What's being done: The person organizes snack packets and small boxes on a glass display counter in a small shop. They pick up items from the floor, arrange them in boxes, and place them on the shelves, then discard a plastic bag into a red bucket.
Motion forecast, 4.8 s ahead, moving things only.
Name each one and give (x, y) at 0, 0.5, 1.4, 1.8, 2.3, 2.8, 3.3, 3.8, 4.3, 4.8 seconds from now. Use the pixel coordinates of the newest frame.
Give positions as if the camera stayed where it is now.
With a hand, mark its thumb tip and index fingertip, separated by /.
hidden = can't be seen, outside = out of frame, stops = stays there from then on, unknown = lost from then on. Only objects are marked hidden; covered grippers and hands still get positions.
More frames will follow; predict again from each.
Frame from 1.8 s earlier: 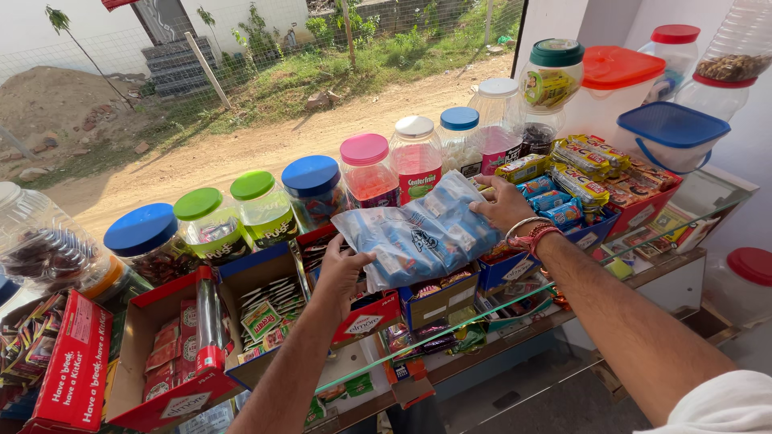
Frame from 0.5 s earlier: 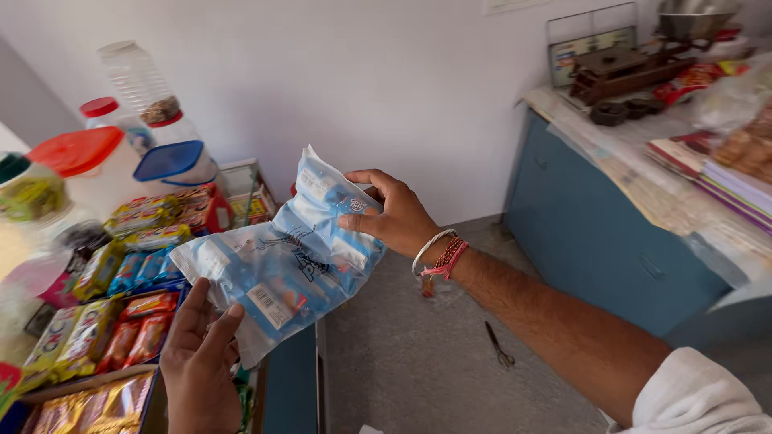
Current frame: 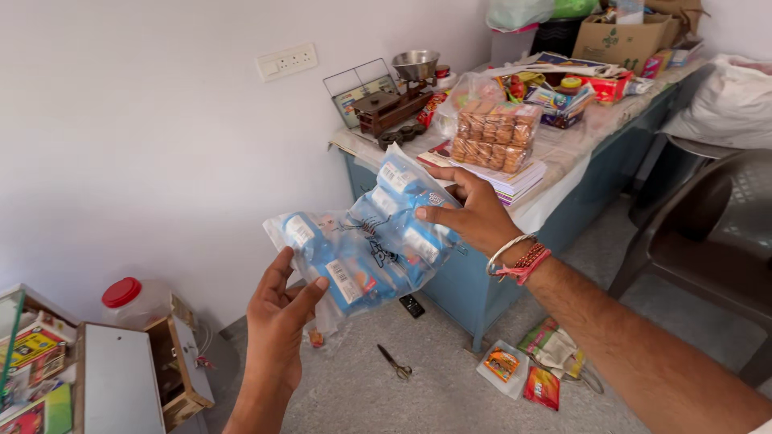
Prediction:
clear bag of blue snack packets: (368, 239) (560, 191) (604, 141) (557, 144) (531, 164) (536, 154) (538, 152) (549, 144) stops
toast pack with red and green label: (497, 121) (497, 121) (497, 121) (497, 121) (497, 121) (497, 121) (497, 121) (497, 121) (499, 122) (537, 110)
clear pack of toast slices: (490, 153) (490, 153) (490, 153) (490, 153) (490, 153) (490, 153) (490, 153) (490, 153) (490, 153) (503, 138)
left hand: (322, 281)/(290, 255) (549, 207)/(504, 188) (602, 144)/(567, 138) (563, 148)/(538, 137) (538, 165)/(519, 161) (560, 144)/(537, 140) (560, 145)/(536, 138) (577, 128)/(567, 118) (517, 159)/(502, 168) (537, 141)/(508, 148)
right hand: (420, 215)/(427, 173) (636, 161)/(640, 129) (642, 107)/(644, 91) (588, 115)/(584, 101) (564, 143)/(555, 130) (564, 139)/(556, 124) (570, 147)/(553, 130) (563, 135)/(545, 123) (525, 110)/(514, 131) (563, 97)/(551, 113)

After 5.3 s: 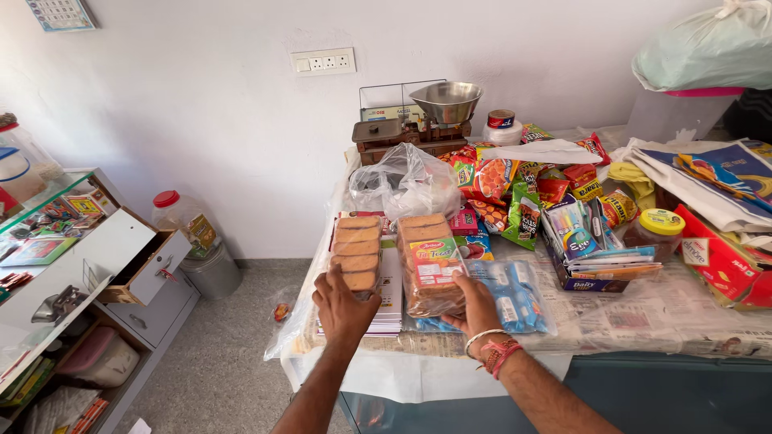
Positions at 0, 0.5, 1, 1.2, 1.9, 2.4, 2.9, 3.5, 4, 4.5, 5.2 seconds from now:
toast pack with red and green label: (432, 263) (397, 260) (395, 259) (393, 259) (389, 257) (389, 259) (392, 251) (392, 251) (392, 251) (392, 251) hidden
clear pack of toast slices: (357, 253) (349, 255) (347, 256) (346, 256) (341, 255) (339, 257) (337, 256) (337, 256) (337, 256) (337, 256) hidden
left hand: (375, 298)/(334, 264) (366, 299)/(327, 265) (351, 282)/(318, 264) (332, 279)/(317, 279) (323, 281)/(326, 289) (321, 282)/(296, 272) (342, 322)/(336, 284) outside/(340, 406) outside outside (60, 369)/(73, 334)
right hand: (459, 274)/(454, 282) (408, 279)/(409, 283) (398, 281)/(407, 261) (397, 280)/(405, 262) (395, 275)/(404, 259) (389, 272)/(418, 245) (365, 316)/(359, 280) outside/(338, 385) outside outside (74, 361)/(80, 328)

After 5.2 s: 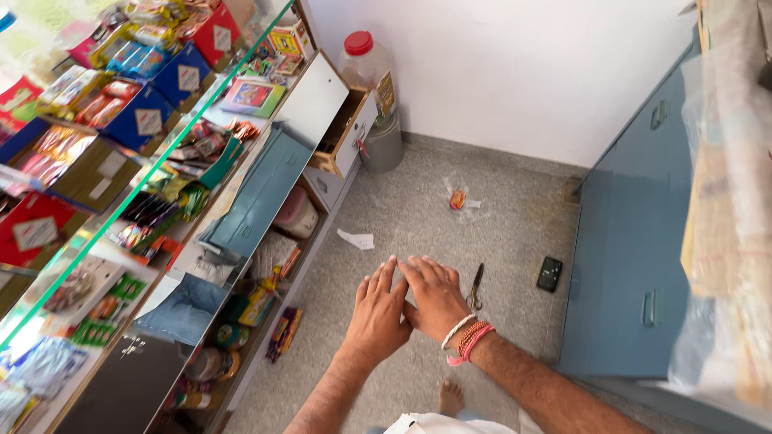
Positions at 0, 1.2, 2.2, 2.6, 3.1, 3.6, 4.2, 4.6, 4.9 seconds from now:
clear plastic bag with orange label: (458, 200) (458, 200) (471, 128) (458, 86) (406, 62) (374, 35) (287, 117) (117, 255) outside
left hand: (400, 315)/(406, 273) (449, 170)/(453, 156) (449, 136)/(448, 107) (437, 74)/(436, 62) (416, 26)/(420, 0) (315, 17)/(316, 17) (266, 84)/(273, 85) (28, 238)/(103, 189) outside
right hand: (404, 303)/(403, 261) (453, 176)/(462, 177) (456, 117)/(457, 117) (466, 31)/(484, 4) (404, 8)/outside outside (282, 139)/(268, 95) (50, 330)/outside outside

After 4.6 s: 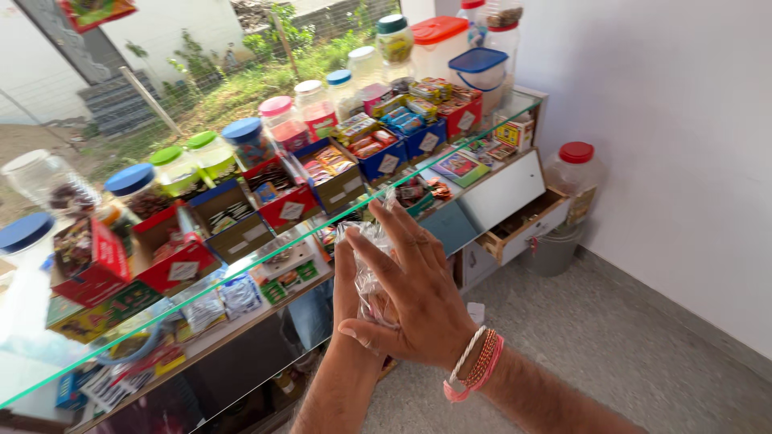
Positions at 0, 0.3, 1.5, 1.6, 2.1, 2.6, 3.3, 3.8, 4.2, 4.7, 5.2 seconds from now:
clear plastic bag with orange label: (372, 277) (113, 433) hidden hidden outside outside outside stops
left hand: (338, 240)/(389, 225) (92, 390)/(157, 364) outside outside outside outside outside outside outside outside outside
right hand: (341, 327)/(354, 235) outside/(63, 432) outside outside outside outside outside outside outside outside outside

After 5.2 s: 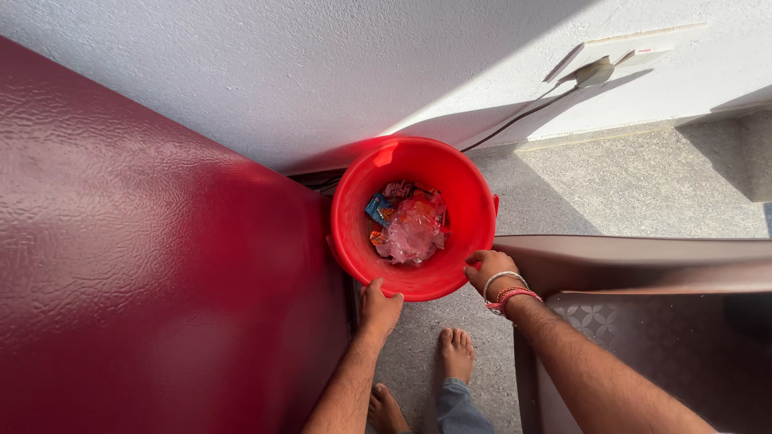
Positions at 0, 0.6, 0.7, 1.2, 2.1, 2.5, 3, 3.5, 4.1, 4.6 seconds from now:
red bucket: (413, 218) (423, 233) (422, 234) (416, 238) (413, 218) (413, 218) (413, 218) (413, 218) (413, 218) hidden
left hand: (400, 294)/(380, 276) (399, 305)/(383, 290) (399, 306)/(384, 290) (403, 309)/(375, 290) (597, 377)/(554, 355) (587, 379)/(536, 338) outside outside outside unknown
right hand: (466, 270)/(471, 261) (482, 283)/(480, 276) (483, 282)/(481, 276) (470, 329)/(475, 300) outside/(616, 367) outside/(608, 374) outside outside outside unknown

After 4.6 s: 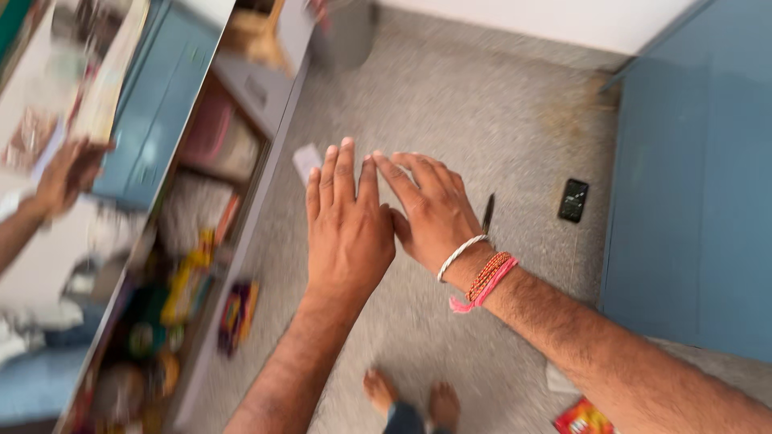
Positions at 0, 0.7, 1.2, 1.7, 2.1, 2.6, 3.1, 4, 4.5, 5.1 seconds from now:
left hand: (379, 210)/(364, 158) outside outside outside outside outside outside outside unknown
right hand: (396, 215)/(379, 158) outside outside outside outside outside outside outside unknown

